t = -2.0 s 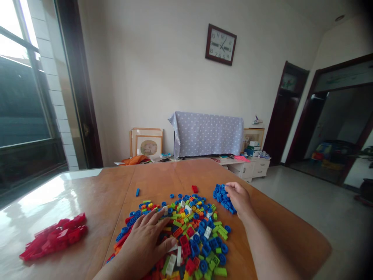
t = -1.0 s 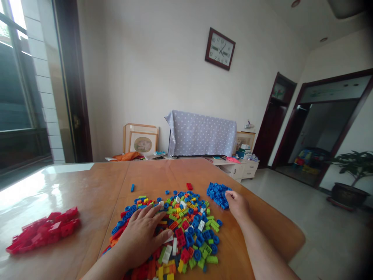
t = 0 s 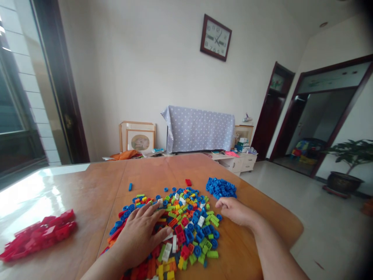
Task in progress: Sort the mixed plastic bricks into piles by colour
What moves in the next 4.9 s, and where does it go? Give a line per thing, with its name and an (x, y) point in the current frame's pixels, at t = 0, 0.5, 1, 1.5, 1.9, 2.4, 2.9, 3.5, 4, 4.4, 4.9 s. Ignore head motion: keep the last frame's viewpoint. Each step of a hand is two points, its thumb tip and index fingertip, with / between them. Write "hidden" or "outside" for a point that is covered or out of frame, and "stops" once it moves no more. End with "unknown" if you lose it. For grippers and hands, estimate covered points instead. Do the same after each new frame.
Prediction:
small blue brick: (219, 217) (219, 215) (228, 182) (229, 185) hidden hidden hidden hidden hidden hidden hidden
small blue brick: hidden hidden hidden hidden hidden hidden hidden (201, 197) (201, 197) (202, 196) (225, 180)
right hand: (223, 212)/(217, 210) (218, 216)/(218, 212) (229, 184)/(228, 182) (230, 187)/(228, 184) (209, 193)/(207, 192) (190, 211)/(190, 206) (222, 178)/(222, 177) (226, 180)/(224, 178) (203, 199)/(205, 198) (206, 196)/(205, 195) (227, 181)/(226, 179)

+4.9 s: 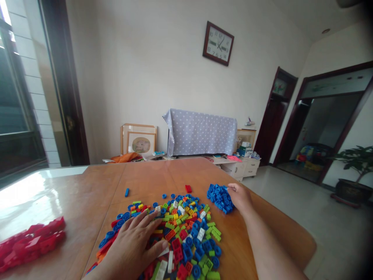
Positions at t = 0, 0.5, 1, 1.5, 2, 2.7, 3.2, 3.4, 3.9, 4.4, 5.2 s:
small blue brick: hidden hidden (205, 194) (225, 187) hidden hidden hidden hidden hidden hidden hidden
small blue brick: hidden hidden hidden hidden hidden hidden (198, 202) (212, 187) (225, 186) hidden hidden
right hand: (230, 189)/(228, 186) (207, 195)/(205, 194) (206, 195)/(206, 196) (227, 186)/(227, 187) (226, 185)/(225, 186) (200, 199)/(199, 199) (202, 202)/(198, 201) (216, 190)/(212, 186) (230, 188)/(227, 186) (222, 186)/(218, 184) (203, 202)/(201, 200)

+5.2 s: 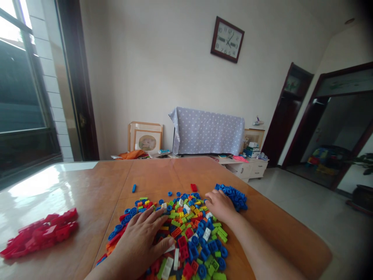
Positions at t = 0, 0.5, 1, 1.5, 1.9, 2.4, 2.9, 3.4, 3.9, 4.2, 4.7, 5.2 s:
small rounded blue brick: hidden hidden hidden hidden (232, 229) (232, 229) (232, 229) (245, 264) (240, 250) (237, 213) (234, 189) hidden
right hand: (209, 201)/(206, 199) (218, 194)/(217, 193) (225, 194)/(224, 195) (223, 195)/(220, 193) (223, 201)/(220, 202) (221, 193)/(220, 195) (231, 183)/(229, 185) (237, 239)/(239, 240) (238, 245)/(238, 241) (235, 212)/(233, 208) (235, 190)/(233, 187) (216, 204)/(217, 208)

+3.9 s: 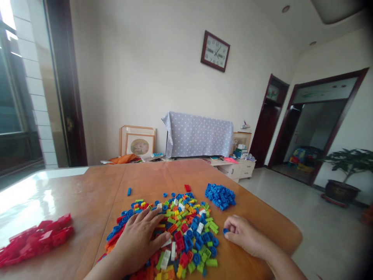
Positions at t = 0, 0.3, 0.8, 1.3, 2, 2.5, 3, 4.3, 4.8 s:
small rounded blue brick: (226, 231) (224, 204) (222, 185) hidden hidden hidden hidden hidden hidden
right hand: (227, 235)/(227, 233) (224, 208)/(223, 205) (225, 188)/(223, 185) (208, 201)/(209, 205) (199, 206)/(200, 212) (197, 205)/(196, 211) (208, 203)/(203, 200) (210, 209)/(205, 205) (204, 211)/(202, 212)

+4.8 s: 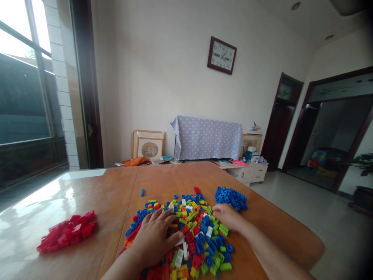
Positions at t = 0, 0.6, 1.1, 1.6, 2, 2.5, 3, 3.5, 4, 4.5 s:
right hand: (215, 214)/(213, 214) (208, 194)/(204, 192) (209, 198)/(204, 195) (211, 206)/(206, 202) (211, 206)/(210, 205) (215, 199)/(211, 195) (208, 193)/(206, 186) (209, 190)/(210, 182) (210, 192)/(212, 182) (210, 193)/(209, 184)

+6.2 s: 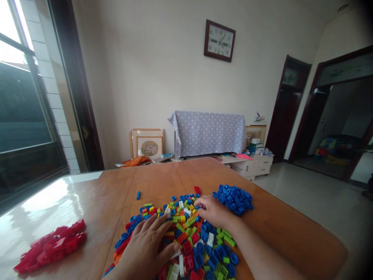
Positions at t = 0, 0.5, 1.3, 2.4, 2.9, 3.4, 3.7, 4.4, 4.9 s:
handful of blue bricks: (197, 205) (213, 201) (217, 202) (227, 200) hidden hidden hidden hidden hidden
right hand: (201, 212)/(195, 208) (216, 201)/(212, 200) (220, 196)/(217, 200) (227, 190)/(228, 192) (240, 221)/(237, 220) (227, 210)/(223, 206) (220, 206)/(216, 201) (205, 196)/(202, 194) (200, 198)/(197, 198)

